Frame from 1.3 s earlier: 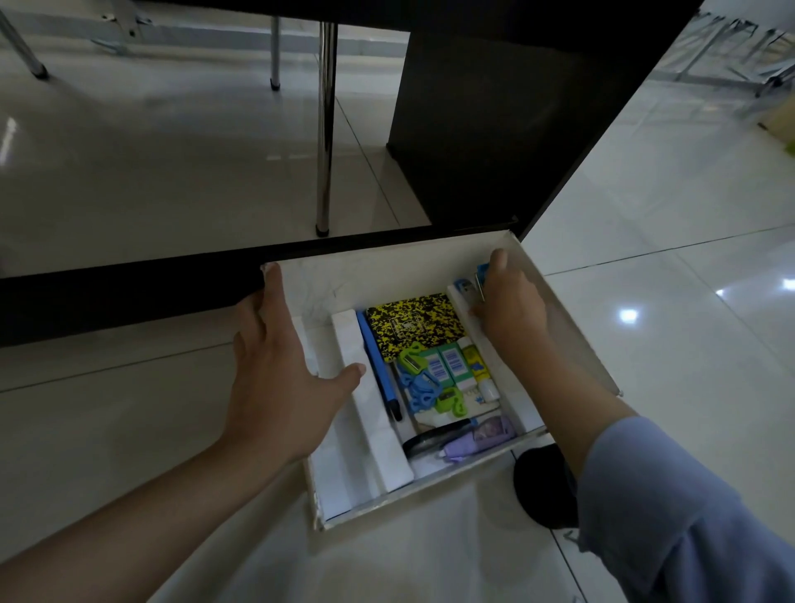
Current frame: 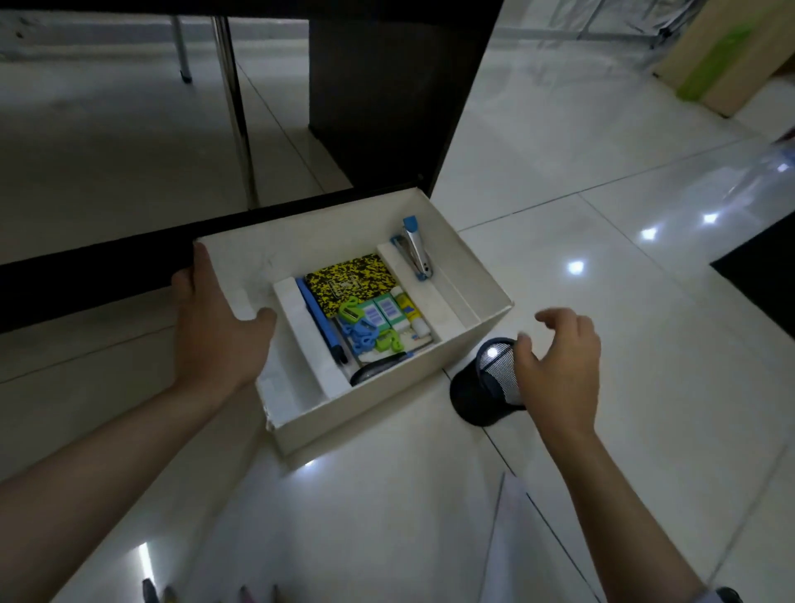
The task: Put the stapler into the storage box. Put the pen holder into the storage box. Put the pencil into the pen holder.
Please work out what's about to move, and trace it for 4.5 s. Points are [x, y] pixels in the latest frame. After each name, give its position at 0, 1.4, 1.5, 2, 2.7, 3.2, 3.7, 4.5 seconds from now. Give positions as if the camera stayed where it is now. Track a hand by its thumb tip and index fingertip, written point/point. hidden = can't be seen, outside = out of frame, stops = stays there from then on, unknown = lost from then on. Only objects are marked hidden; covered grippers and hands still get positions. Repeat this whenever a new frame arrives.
black mesh pen holder: [488, 382] [281, 275] [284, 276] [275, 281] stops
bunch of yellow, pink and blue pencils: hidden [253, 596] [253, 596] [253, 596] [253, 596] [253, 596] outside outside
left hand: [266, 303]/[200, 233] [215, 293]/[193, 249] [217, 293]/[194, 249] [216, 291]/[193, 246] [214, 293]/[189, 249] [223, 415]/[229, 394] outside outside
right hand: [525, 336]/[537, 318] [312, 250]/[312, 266] [316, 253]/[316, 269] [303, 252]/[304, 268] [368, 244]/[378, 229] [487, 298]/[498, 277] stops

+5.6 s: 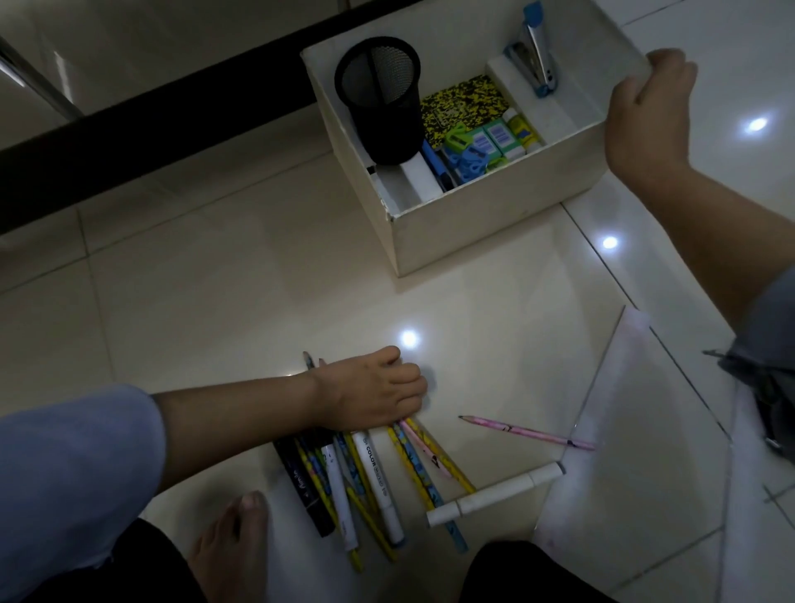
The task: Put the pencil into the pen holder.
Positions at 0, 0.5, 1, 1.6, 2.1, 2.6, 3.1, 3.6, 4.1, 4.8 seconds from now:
bunch of yellow, pink and blue pencils: [424, 450] [422, 443] [427, 439] [401, 415] [339, 30] [352, 17] outside [346, 68] [367, 89] [357, 83]
yellow patterned pencil: [409, 468] [394, 468] [354, 403] stops
left hand: [398, 394]/[393, 397] [394, 404]/[393, 392] [404, 396]/[399, 396] [348, 392]/[364, 384] [284, 23]/[304, 39] outside/[296, 16] outside [292, 35]/[300, 53] [338, 61]/[357, 67] [341, 32]/[363, 22]
right hand: [638, 77]/[648, 61] [640, 75]/[645, 65] [642, 78]/[643, 66] [642, 78]/[641, 65] [637, 74]/[642, 60] [640, 79]/[648, 58] [631, 81]/[647, 58] [390, 134]/[406, 56] [382, 133]/[388, 66] [380, 137]/[388, 70]

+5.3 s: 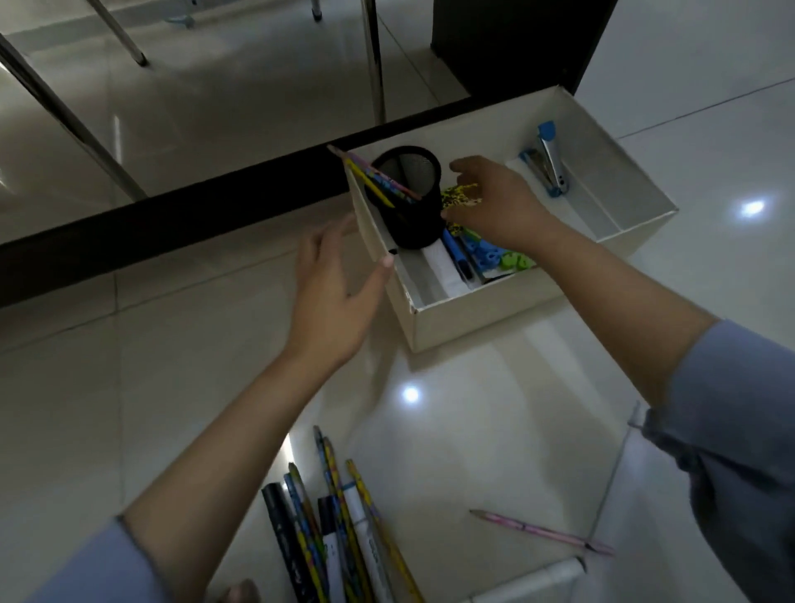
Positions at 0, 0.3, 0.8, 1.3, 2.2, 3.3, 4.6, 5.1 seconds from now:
pink pencil: [540, 531] [540, 531] [535, 530] [525, 272] [384, 178] stops
yellow patterned pencil: [384, 532] [384, 532] [384, 532] [384, 532] [384, 532] [391, 530] [373, 174] [367, 173]
left hand: [387, 251]/[357, 211] [425, 249]/[364, 211] [404, 254]/[363, 209] [409, 254]/[363, 207] [412, 255]/[365, 207] [350, 440]/[353, 451] [351, 125]/[345, 107] [325, 435]/[288, 443]
right hand: [443, 212]/[453, 163] [529, 353]/[521, 343] [505, 532]/[506, 514] [503, 239]/[498, 211] [402, 218]/[431, 146] [401, 221]/[422, 166] stops

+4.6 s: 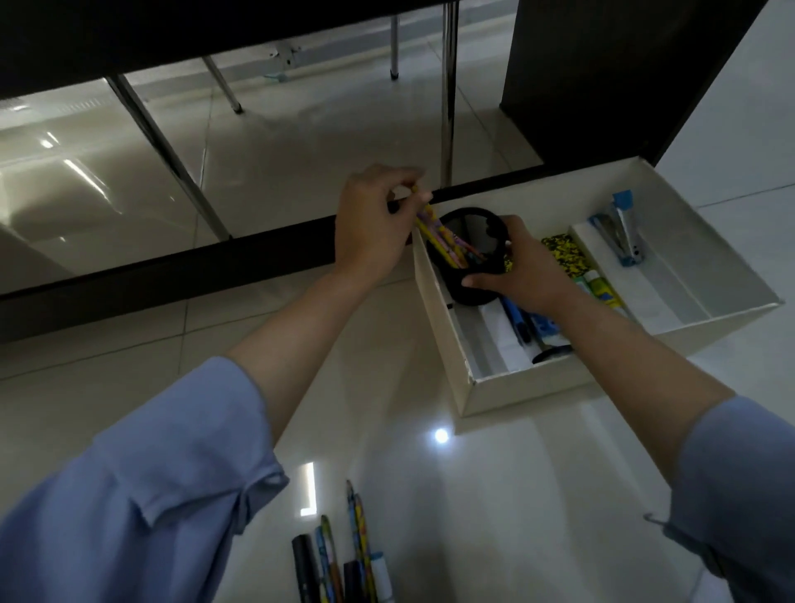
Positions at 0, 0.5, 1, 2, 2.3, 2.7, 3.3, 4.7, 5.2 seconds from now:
bunch of yellow and blue pencils: [360, 543] [360, 543] [368, 567] [341, 494] [360, 274] [438, 200] [435, 232] stops
bunch of blue and multicolored pencils: [328, 559] [328, 559] [328, 559] [328, 559] [328, 559] [328, 559] [328, 559] outside [337, 602]
left hand: [426, 188]/[422, 170] [362, 492]/[324, 494] [379, 528]/[347, 532] [296, 429]/[321, 443] [321, 224]/[326, 205] [416, 179]/[427, 157] [435, 193]/[423, 166] [371, 530]/[340, 536] [362, 517]/[344, 523]

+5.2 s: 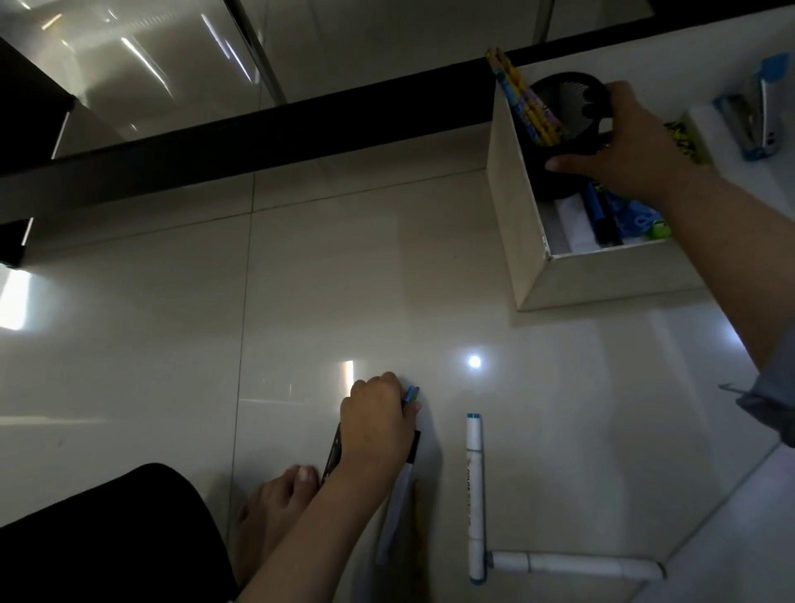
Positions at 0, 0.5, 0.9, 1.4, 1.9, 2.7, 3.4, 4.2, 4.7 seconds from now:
bunch of blue and multicolored pencils: [386, 448] [399, 310] outside [568, 74] [528, 96] [528, 96] [528, 96] hidden hidden
bright yellow pencil: [380, 436] [380, 436] [380, 436] [380, 436] [380, 436] [378, 430] [417, 411] [536, 40] [560, 98]
black marker: [333, 458] [333, 458] [333, 458] [333, 458] [333, 458] [366, 443] [389, 399] [389, 407] [389, 407]
left hand: [413, 386]/[396, 389] [377, 229]/[388, 238] outside [574, 32]/[584, 4] [537, 40]/outside [386, 448]/[383, 436] [425, 384]/[409, 388] [508, 32]/[508, 29] [556, 102]/[542, 69]

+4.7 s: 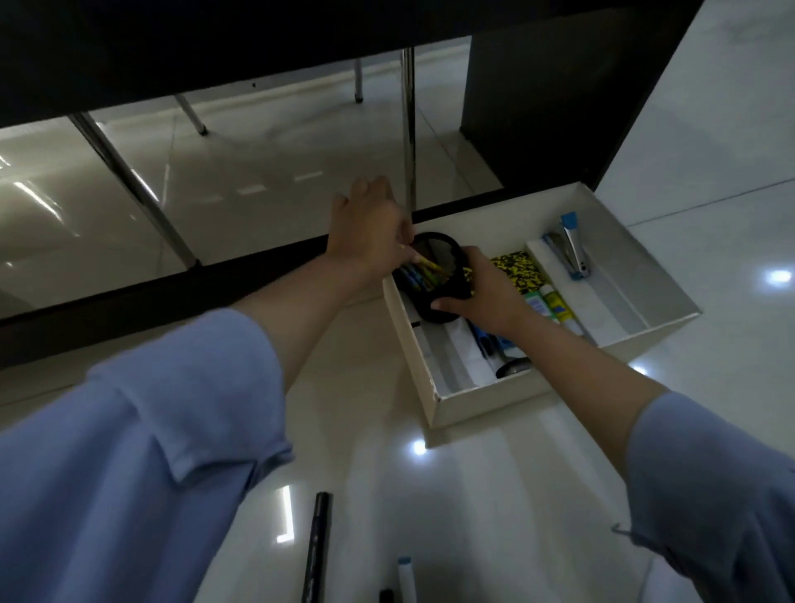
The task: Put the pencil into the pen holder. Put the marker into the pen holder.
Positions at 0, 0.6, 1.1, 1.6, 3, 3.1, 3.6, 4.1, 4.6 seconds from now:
white marker with blue ends: [407, 581] [407, 581] outside outside outside outside outside outside [569, 439]
white marker with gray ends: outside outside outside outside outside outside outside outside [548, 412]
left hand: [423, 259]/[408, 233] [434, 307]/[454, 236] [428, 307]/[445, 238] [429, 313]/[447, 239] [438, 310]/[449, 241] [438, 311]/[449, 242] [437, 310]/[449, 240] [436, 311]/[449, 241] [438, 311]/[454, 225]
right hand: [431, 304]/[453, 254] [480, 447]/[468, 435] outside outside [426, 539]/[439, 550] [406, 574]/[433, 572] [436, 575]/[444, 599] outside [620, 376]/[613, 363]

